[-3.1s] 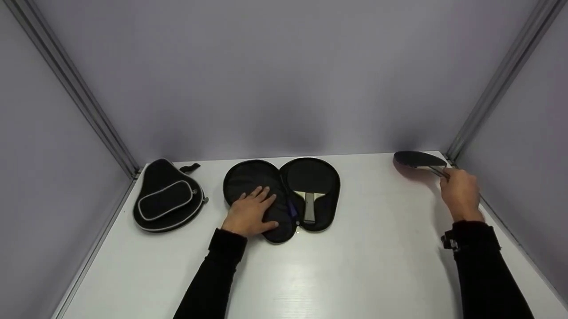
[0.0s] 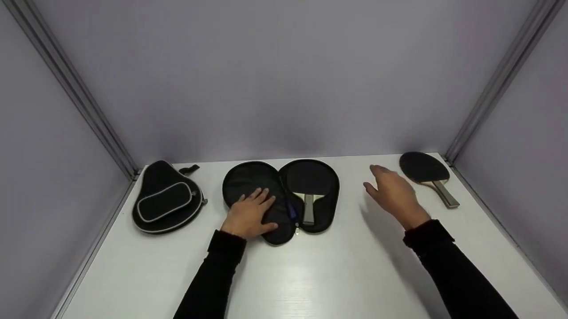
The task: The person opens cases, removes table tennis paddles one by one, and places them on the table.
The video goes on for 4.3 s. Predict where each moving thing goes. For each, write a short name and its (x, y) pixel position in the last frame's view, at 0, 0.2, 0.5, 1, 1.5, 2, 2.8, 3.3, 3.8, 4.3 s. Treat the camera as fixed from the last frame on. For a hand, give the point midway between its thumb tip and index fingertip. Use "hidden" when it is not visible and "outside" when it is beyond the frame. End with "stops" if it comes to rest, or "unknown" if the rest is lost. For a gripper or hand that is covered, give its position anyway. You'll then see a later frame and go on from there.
black table tennis paddle: (310, 185) (310, 185) (310, 185) (310, 185) (310, 185) (310, 185) (311, 183) (313, 179) (313, 176) (316, 171)
right hand: (369, 174) (358, 178) (344, 184) (324, 197) (310, 209) (303, 212) (310, 218) (315, 206) (317, 192) (324, 181)

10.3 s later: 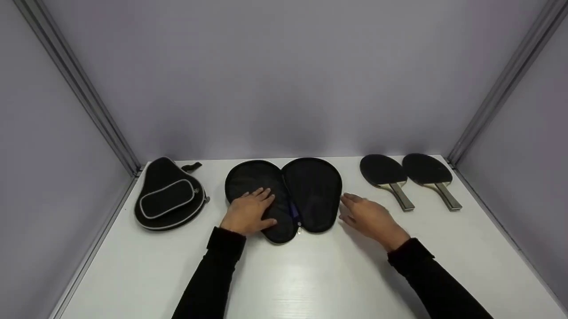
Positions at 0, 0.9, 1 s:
left hand: (275, 207) (232, 178) (229, 181)
right hand: (342, 205) (333, 215) (332, 216)

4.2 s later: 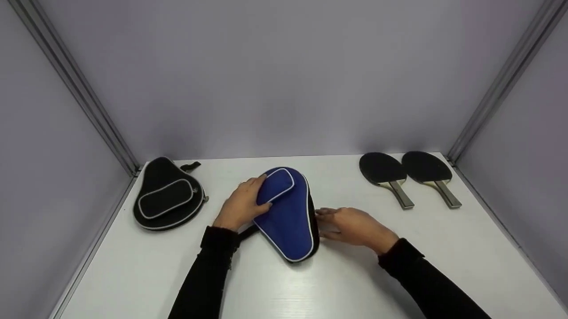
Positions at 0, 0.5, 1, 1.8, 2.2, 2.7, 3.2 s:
blue paddle case with black lining: (286, 211) (286, 217) (286, 217) (301, 199) (314, 187) (323, 183) (332, 182)
left hand: (269, 188) (273, 193) (275, 195) (276, 196) (275, 195) (266, 192) (234, 185)
right hand: (319, 224) (312, 218) (292, 249) (308, 229) (317, 216) (324, 210) (331, 209)

